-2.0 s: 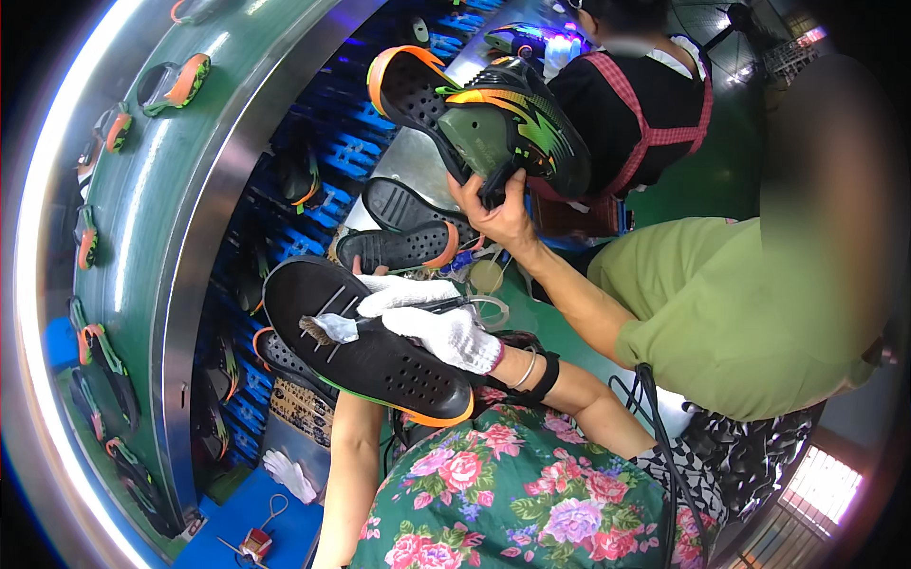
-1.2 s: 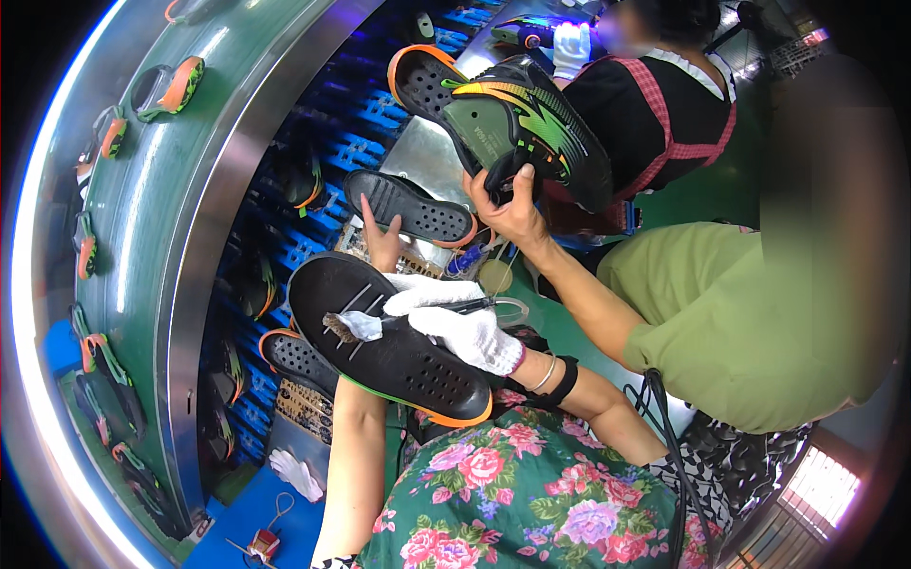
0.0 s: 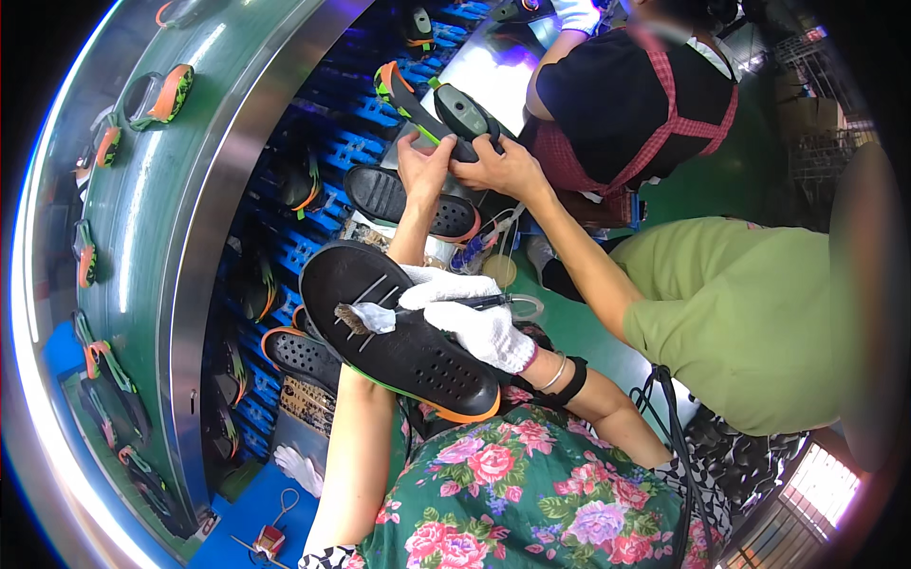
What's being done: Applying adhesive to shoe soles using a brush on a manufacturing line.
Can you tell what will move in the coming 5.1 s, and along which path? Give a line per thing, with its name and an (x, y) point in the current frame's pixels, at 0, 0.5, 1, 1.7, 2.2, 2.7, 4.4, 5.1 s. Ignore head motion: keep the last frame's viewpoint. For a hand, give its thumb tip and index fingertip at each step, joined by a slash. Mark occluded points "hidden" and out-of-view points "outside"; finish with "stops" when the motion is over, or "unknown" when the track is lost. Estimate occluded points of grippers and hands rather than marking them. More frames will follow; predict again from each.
black sole with orange and green rim: (397, 333) (398, 331) (398, 331) (383, 352) (369, 372) (354, 379) (457, 276) (384, 342)
glue brush with feed tube: (421, 309) (423, 308) (428, 316) (418, 338) (406, 353) (393, 359) (488, 251) (399, 312)
black sole with orange and green rim: (424, 114) (413, 141) (420, 122) (370, 180) (338, 206) (300, 226) (272, 327) (381, 206)
left hand: (446, 136)/(408, 133) (425, 156)/(421, 156) (416, 149)/(417, 140) (374, 197)/(374, 179) (357, 216)/(353, 188) (344, 246)/(336, 208) (314, 342)/(312, 282) (381, 222)/(382, 204)
right hand: (423, 316)/(401, 304) (438, 312)/(415, 301) (474, 215)/(447, 199) (449, 275)/(412, 291) (427, 366)/(393, 355) (414, 371)/(380, 362) (514, 247)/(496, 227) (411, 313)/(386, 299)

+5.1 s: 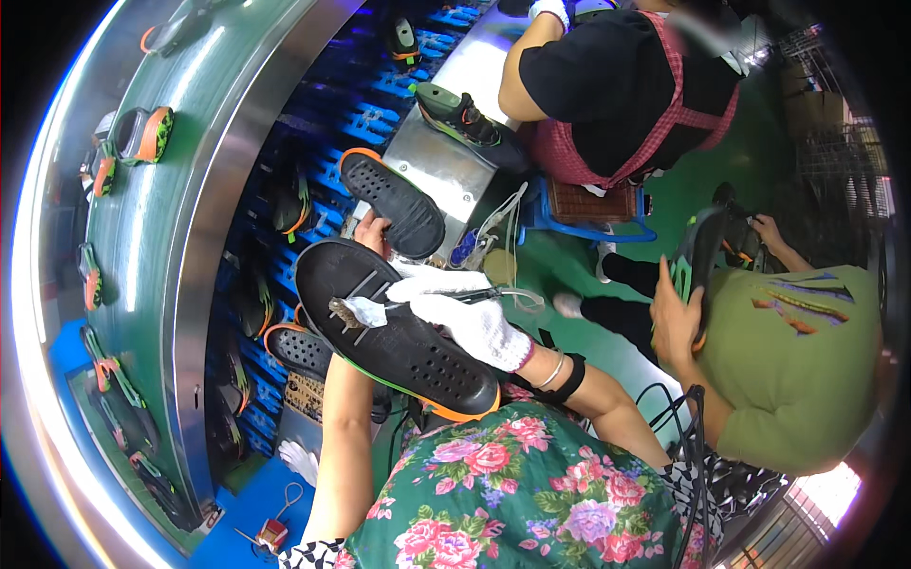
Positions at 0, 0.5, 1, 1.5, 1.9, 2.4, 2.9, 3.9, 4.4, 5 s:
black sole with orange and green rim: (394, 331) (416, 310) (405, 320) (425, 297) (449, 259) (458, 268) (425, 289) (388, 321) (356, 354) (356, 346)
glue brush with feed tube: (410, 304) (441, 289) (427, 293) (451, 270) (451, 215) (454, 223) (418, 250) (391, 286) (358, 343) (351, 301)
black sole with orange and green rim: (393, 203) (449, 168) (451, 167) (463, 155) (443, 148) (413, 137) (431, 142) (467, 152) stops
left hand: (391, 218)/(392, 201) (455, 188)/(434, 165) (456, 210)/(458, 183) (445, 224)/(428, 196) (463, 270)/(436, 236) (465, 266)/(441, 234) (369, 374)/(357, 364) (329, 383)/(321, 364) (299, 371)/(337, 305) (296, 376)/(364, 305)
right hand: (421, 305)/(397, 291) (447, 289)/(426, 277) (438, 294)/(416, 279) (466, 266)/(447, 256) (469, 212)/(441, 205) (474, 218)/(443, 211) (435, 238)/(409, 231) (409, 277)/(384, 268) (366, 347)/(343, 325) (362, 303)/(342, 288)

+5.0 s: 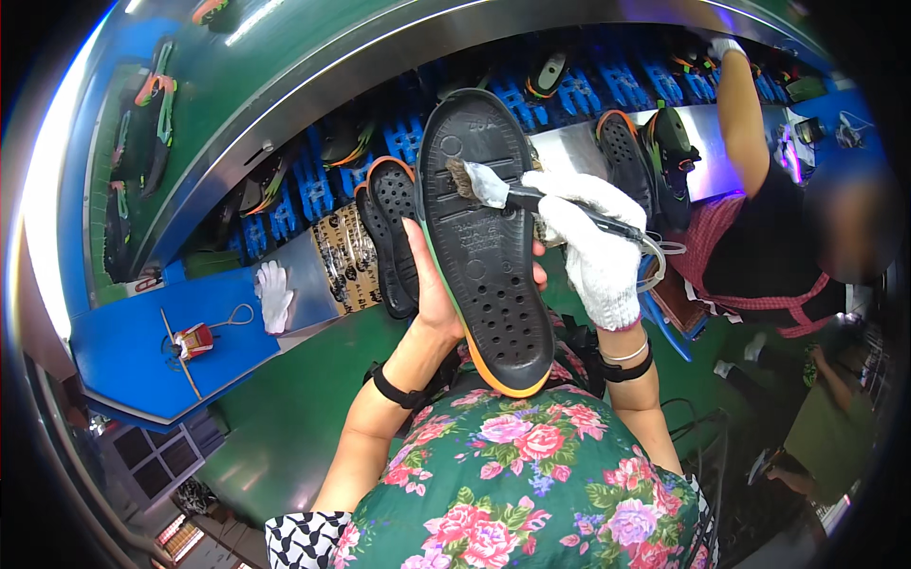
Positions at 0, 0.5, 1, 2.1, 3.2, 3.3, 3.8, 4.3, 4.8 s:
black sole with orange and green rim: (483, 242) (475, 237) (473, 229) (414, 262) (454, 247) (452, 248) (466, 241) (460, 218) (450, 213)
glue brush with feed tube: (538, 203) (536, 255) (548, 291) (563, 287) (532, 241) (523, 237) (483, 244) (505, 201) (476, 260)
left hand: (391, 224)/(522, 215) (394, 208)/(504, 208) (400, 207)/(489, 202) (348, 295)/(409, 307) (367, 241)/(425, 194) (368, 242)/(426, 194) (398, 250)/(467, 208) (402, 231)/(446, 196) (414, 230)/(468, 203)
right hand: (549, 214)/(538, 187) (538, 277)/(540, 256) (555, 321)/(559, 307) (551, 313)/(561, 291) (524, 267)/(525, 243) (522, 266)/(520, 241) (499, 280)/(483, 257) (519, 253)/(510, 216) (491, 292)/(471, 265)

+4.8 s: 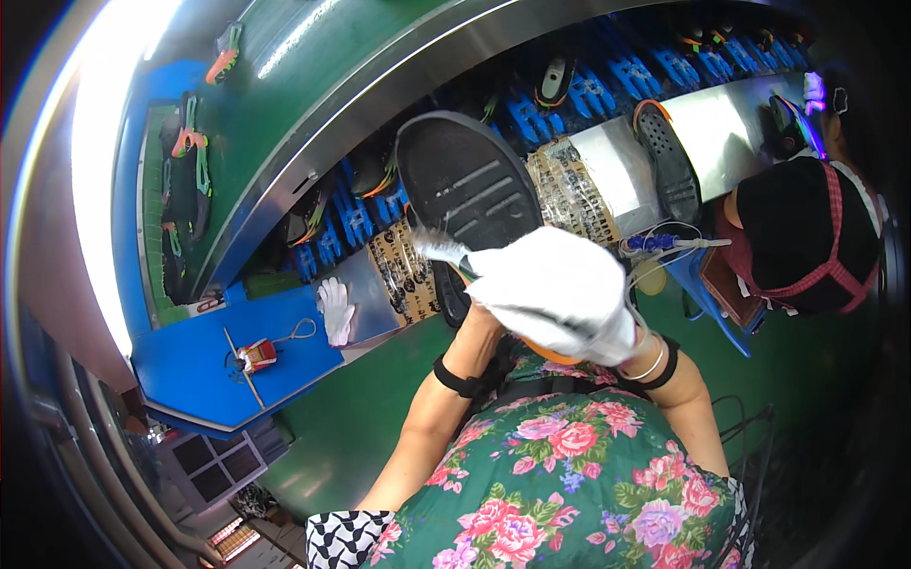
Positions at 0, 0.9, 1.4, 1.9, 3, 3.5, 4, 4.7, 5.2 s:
black sole with orange and green rim: (484, 228) (461, 214) (441, 214) (420, 210) (421, 191) (415, 180) (418, 173) stops
glue brush with feed tube: (491, 277) (513, 281) (528, 307) (517, 310) (547, 305) (551, 300) (565, 300) (536, 313) (567, 301)
left hand: (450, 247)/(500, 217) (400, 236)/(525, 212) (375, 240)/(485, 181) (348, 257)/(456, 177) (345, 246)/(449, 157) (342, 236)/(467, 156) (367, 217)/(477, 160) (334, 233)/(472, 142) (339, 233)/(474, 141)
right hand: (510, 306)/(484, 284) (516, 316)/(492, 303) (535, 324)/(522, 308) (525, 335)/(505, 324) (551, 321)/(546, 311) (553, 317)/(547, 305) (565, 317)/(559, 296) (546, 343)/(528, 335) (566, 320)/(561, 308)

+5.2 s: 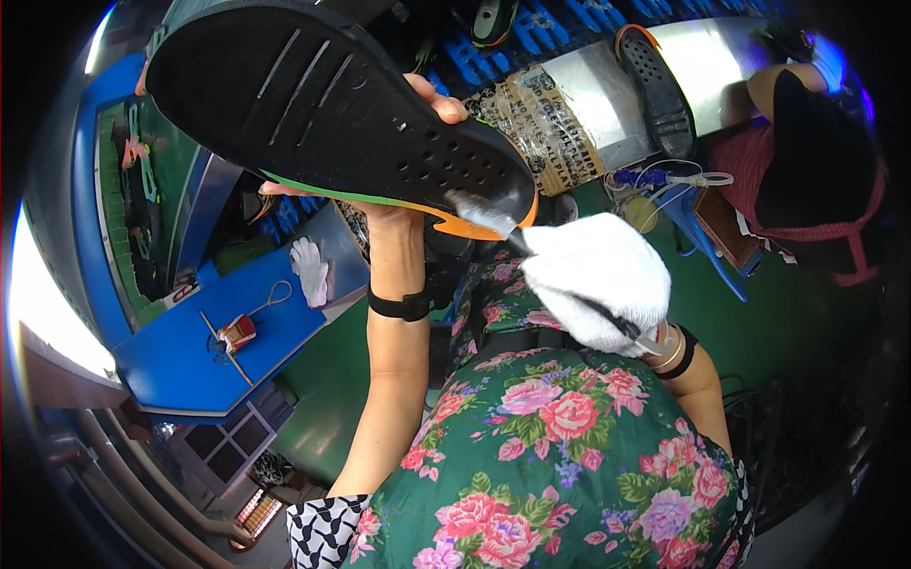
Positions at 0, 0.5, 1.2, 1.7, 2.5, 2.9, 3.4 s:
black sole with orange and green rim: (339, 121) (370, 113) (435, 130) (480, 133) (512, 176) (489, 179) (478, 182)
glue brush with feed tube: (541, 259) (537, 248) (518, 266) (514, 290) (513, 285) (564, 184) (539, 224)
left hand: (271, 207)/(406, 74) (271, 188)/(406, 66) (300, 105)/(446, 38) (374, 72)/(503, 63) (487, 101)/(533, 139) (459, 157)/(509, 154) (404, 196)/(457, 176)
right hand: (542, 281)/(533, 269) (545, 271)/(537, 255) (528, 293)/(515, 281) (526, 304)/(508, 296) (524, 300)/(504, 295) (553, 200)/(545, 181) (538, 241)/(527, 229)

